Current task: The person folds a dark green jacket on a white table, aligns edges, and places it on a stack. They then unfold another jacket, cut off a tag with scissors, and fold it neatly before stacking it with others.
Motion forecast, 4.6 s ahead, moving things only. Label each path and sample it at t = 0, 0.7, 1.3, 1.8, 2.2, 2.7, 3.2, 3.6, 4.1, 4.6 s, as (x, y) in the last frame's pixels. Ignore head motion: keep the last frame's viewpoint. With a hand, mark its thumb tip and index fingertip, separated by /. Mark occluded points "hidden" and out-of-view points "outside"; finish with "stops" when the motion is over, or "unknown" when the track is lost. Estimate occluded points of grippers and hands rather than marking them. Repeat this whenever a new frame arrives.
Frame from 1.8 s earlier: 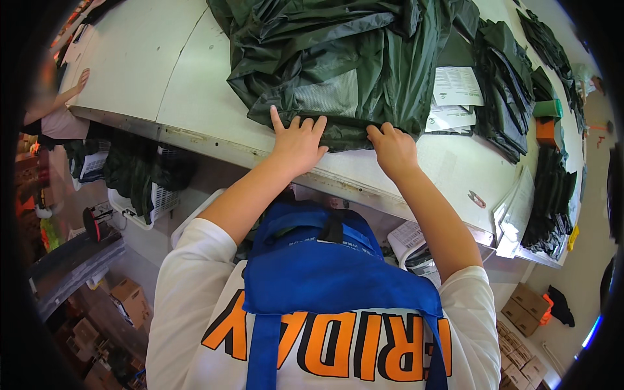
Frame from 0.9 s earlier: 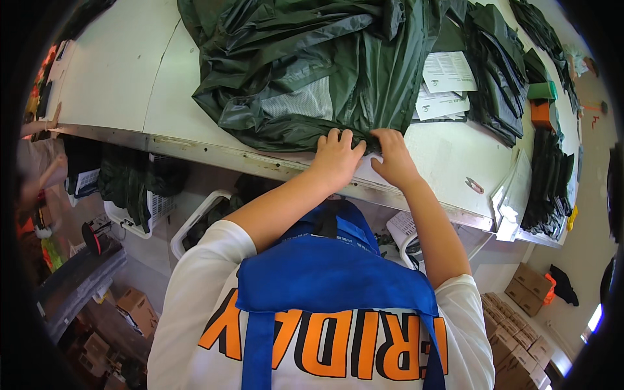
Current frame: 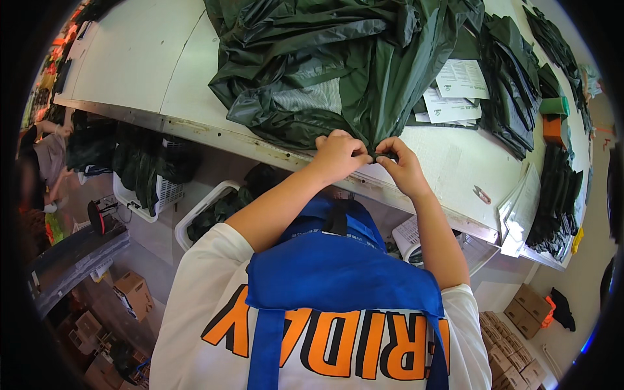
dark green rain jacket: (327, 68) (331, 69) (334, 67) (339, 70) (340, 78) (328, 81) (328, 81) (319, 86) (311, 78) (292, 75)
small thread snips: (482, 194) (482, 194) (482, 194) (489, 184) (401, 129) (387, 123) (384, 125) (394, 142) (373, 130) (284, 111)
left hand: (367, 160)/(361, 158) (243, 124)/(237, 125) (394, 160)/(405, 151) (332, 117)/(346, 100) (316, 146)/(343, 120) (301, 143)/(326, 127) (305, 145)/(310, 151) (356, 205)/(360, 192) (259, 147)/(256, 146) (265, 165)/(257, 168)
right hand: (379, 160)/(379, 151) (414, 161)/(420, 158) (440, 177)/(459, 157) (482, 191)/(483, 187) (393, 139)/(401, 116) (374, 134)/(382, 113) (375, 134)/(378, 117) (384, 144)/(399, 121) (382, 136)/(384, 127) (295, 123)/(301, 119)

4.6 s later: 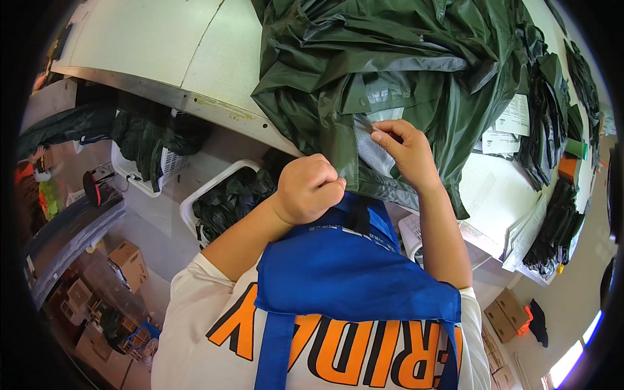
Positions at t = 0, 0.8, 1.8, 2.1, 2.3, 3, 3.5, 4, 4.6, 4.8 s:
dark green rain jacket: (390, 86) (382, 76) (400, 71) (397, 72) (395, 73) (397, 72) (414, 56) (431, 66) (435, 77) (434, 73)
small thread snips: (375, 128) (386, 117) (383, 105) (376, 114) (370, 113) (418, 107) (474, 148) (513, 145) (506, 175) (538, 169)
left hand: (341, 182)/(337, 189) (340, 165)/(334, 141) (343, 128)/(339, 118) (335, 116)/(328, 119) (337, 117)/(333, 121) (396, 172)/(397, 151) (407, 62)/(424, 51) (394, 143)/(407, 121) (380, 147)/(390, 127) (357, 142)/(379, 115)
right hand: (373, 135)/(376, 129) (356, 129)/(365, 111) (380, 121)/(374, 100) (371, 131)/(372, 107) (364, 130)/(365, 108) (392, 125)/(393, 115) (472, 153)/(467, 143) (465, 138)/(465, 120) (466, 168)/(467, 138) (494, 156)/(484, 131)

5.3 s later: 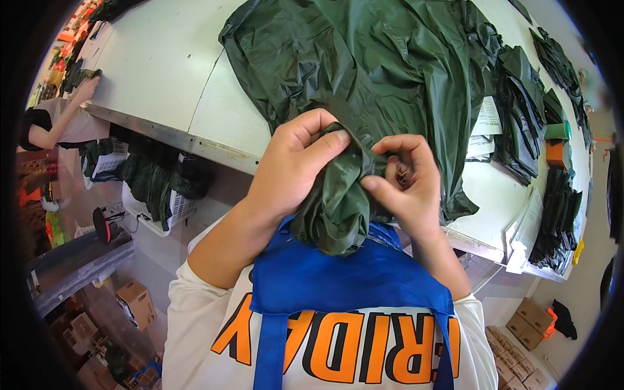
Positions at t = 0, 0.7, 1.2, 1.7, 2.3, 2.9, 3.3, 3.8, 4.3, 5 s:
dark green rain jacket: (359, 97) (357, 98) (356, 99) (358, 90) (365, 97) (384, 86) (368, 83) (355, 104) (335, 108) (335, 82)
small thread snips: (403, 175) (419, 186) (436, 198) (424, 132) (411, 159) (473, 95) (358, 161) (503, 167) (441, 83) (372, 181)
left hand: (346, 136)/(347, 141) (352, 173)/(341, 173) (348, 226)/(351, 186) (343, 184)/(331, 153) (125, 151)/(123, 143) (382, 97)/(389, 78) (392, 94)/(392, 78) (255, 109)/(256, 102) (269, 128)/(262, 113) (398, 103)/(387, 58)
right hand: (366, 178)/(388, 144) (384, 182)/(398, 177) (394, 201)/(399, 161) (372, 136)/(388, 120) (411, 160)/(417, 150) (465, 98)/(470, 89) (365, 155)/(360, 140) (487, 161)/(489, 166) (442, 78)/(452, 69) (383, 169)/(376, 159)

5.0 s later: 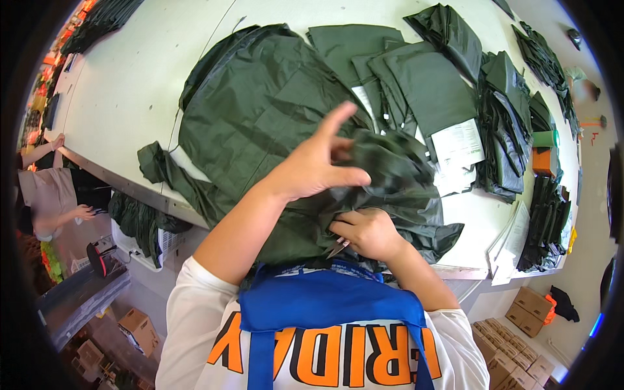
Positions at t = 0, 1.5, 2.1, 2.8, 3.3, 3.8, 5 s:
dark green rain jacket: (293, 151) (285, 195) (286, 195) (296, 187) (304, 199) (304, 203) (308, 210)
small thread snips: (340, 247) (382, 223) (354, 208) (411, 243) (436, 259) (440, 267) (417, 265)
left hand: (360, 180)/(349, 116) (301, 189)/(296, 166) (310, 193)/(304, 169) (312, 219)/(309, 198) (331, 248)/(342, 218) (352, 248)/(357, 262) (357, 270)/(356, 286)
right hand: (351, 233)/(343, 225) (345, 223)/(360, 195) (352, 214)/(367, 198) (383, 207)/(406, 186) (400, 239)/(402, 240) (406, 247)/(405, 248) (417, 274)/(425, 257)

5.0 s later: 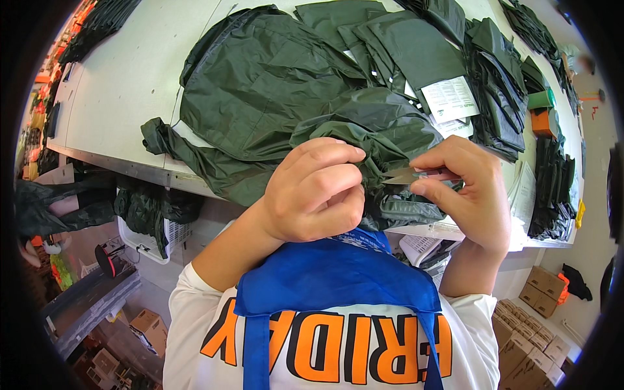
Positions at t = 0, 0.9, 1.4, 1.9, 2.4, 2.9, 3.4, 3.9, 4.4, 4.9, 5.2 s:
dark green rain jacket: (294, 119) (297, 121) (299, 121) (260, 126) (245, 127) (255, 109) (265, 113) (324, 100) (324, 122) (297, 114) (292, 105)
small thread snips: (414, 175) (415, 178) (400, 173) (426, 159) (406, 148) (388, 139) (371, 131) (517, 111) (360, 182) (375, 113) (315, 48)
left hand: (351, 186)/(350, 199) (355, 192)/(355, 204) (361, 194)/(357, 206) (380, 197)/(374, 197) (360, 199)/(358, 135) (349, 144)/(325, 96) (253, 126)/(243, 122) (275, 136)/(255, 109) (247, 135)/(225, 117) (233, 102)/(225, 94) (258, 149)/(253, 138)
right hand: (417, 187)/(422, 166) (417, 190)/(422, 170) (410, 184)/(418, 163) (409, 171)/(393, 149) (399, 137)/(401, 137) (410, 111)/(415, 104) (359, 137)/(379, 92) (528, 104)/(526, 103) (363, 179)/(348, 161) (347, 117)/(336, 111) (294, 60)/(302, 66)

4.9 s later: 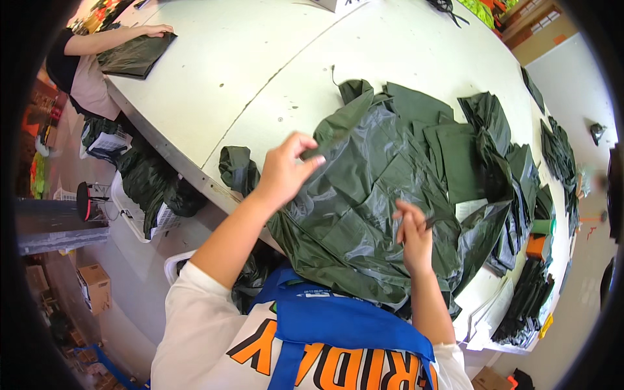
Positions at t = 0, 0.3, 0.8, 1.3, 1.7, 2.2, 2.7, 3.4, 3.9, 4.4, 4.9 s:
dark green rain jacket: (371, 200) (382, 199) (373, 207) (384, 228) (383, 237) (360, 240) (374, 253) (376, 262) (375, 264) (367, 265) (370, 267)
small thread snips: (426, 224) (417, 160) (417, 228) (366, 282) (454, 223) (438, 222) (421, 222) (425, 233) (427, 231) (422, 240) (429, 236)
left hand: (320, 157)/(317, 146) (334, 219)/(342, 213) (319, 226)/(323, 214) (355, 202)/(349, 162) (368, 253)/(393, 236) (253, 167)/(230, 147) (329, 262)/(328, 238) (343, 261)/(356, 246) (346, 269)/(347, 265) (344, 256)/(342, 257) (352, 264)/(347, 264)
right hand: (404, 218)/(396, 207) (396, 158)/(400, 168) (381, 226)/(391, 228) (358, 274)/(357, 265) (438, 223)/(428, 228) (446, 253)/(447, 246) (384, 235)/(381, 202) (396, 239)/(392, 214) (398, 235)/(396, 213) (388, 241)/(405, 218) (392, 244)/(390, 236)

